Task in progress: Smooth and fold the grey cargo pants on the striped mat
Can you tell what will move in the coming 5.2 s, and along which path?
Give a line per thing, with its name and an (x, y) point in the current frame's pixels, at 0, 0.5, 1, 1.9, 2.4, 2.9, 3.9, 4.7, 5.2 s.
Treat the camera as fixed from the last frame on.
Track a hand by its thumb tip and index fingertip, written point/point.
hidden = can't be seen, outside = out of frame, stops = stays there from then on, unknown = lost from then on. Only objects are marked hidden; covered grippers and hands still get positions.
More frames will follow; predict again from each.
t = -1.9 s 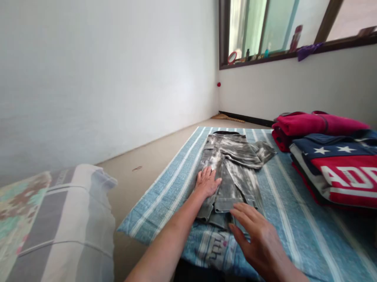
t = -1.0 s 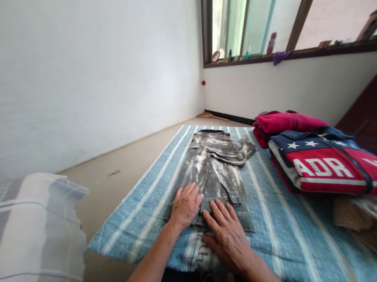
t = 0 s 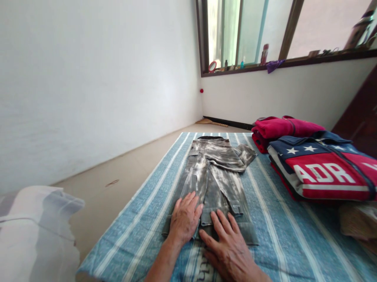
grey mottled cargo garment: (211, 180) (211, 180) (211, 180) (211, 180) (211, 180) (211, 180) (214, 166) stops
left hand: (199, 205)/(200, 198) (200, 205)/(200, 198) (200, 206)/(200, 198) (197, 206)/(197, 197) (196, 207)/(197, 197) (195, 208)/(197, 199) (209, 147)/(210, 148) (214, 149)/(211, 147) (213, 149)/(210, 146)
right hand: (205, 254)/(199, 232) (204, 253)/(199, 234) (203, 250)/(196, 234) (199, 238)/(195, 225) unknown

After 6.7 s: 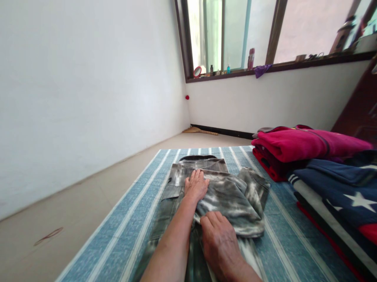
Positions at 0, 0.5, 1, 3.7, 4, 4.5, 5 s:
grey mottled cargo garment: (207, 218) (204, 214) (207, 215) (204, 237) (201, 242) (203, 239) (203, 239)
left hand: (207, 180)/(203, 172) (206, 179)/(202, 171) (206, 179)/(203, 171) (201, 172)/(202, 171) (206, 178)/(205, 172) stops
right hand: (208, 230)/(202, 235) (207, 228)/(201, 232) (249, 170)/(242, 164) outside (187, 273)/(188, 256) (200, 241)/(210, 208) (197, 241)/(207, 208)

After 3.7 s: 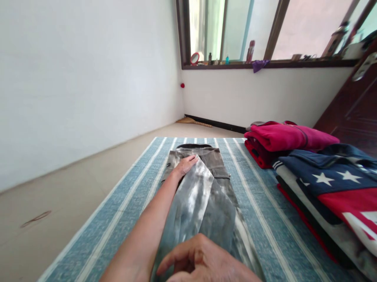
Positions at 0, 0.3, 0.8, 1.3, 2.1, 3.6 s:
left hand: (198, 158)/(198, 157) (202, 164)/(200, 159) (203, 165)/(203, 158) (202, 166)/(201, 161) (207, 179)/(203, 172) (210, 233)/(198, 204)
right hand: outside/(160, 271) (190, 229)/(188, 220) (197, 212)/(205, 188) (194, 211)/(203, 188) (194, 211)/(203, 188) (199, 217)/(200, 195)

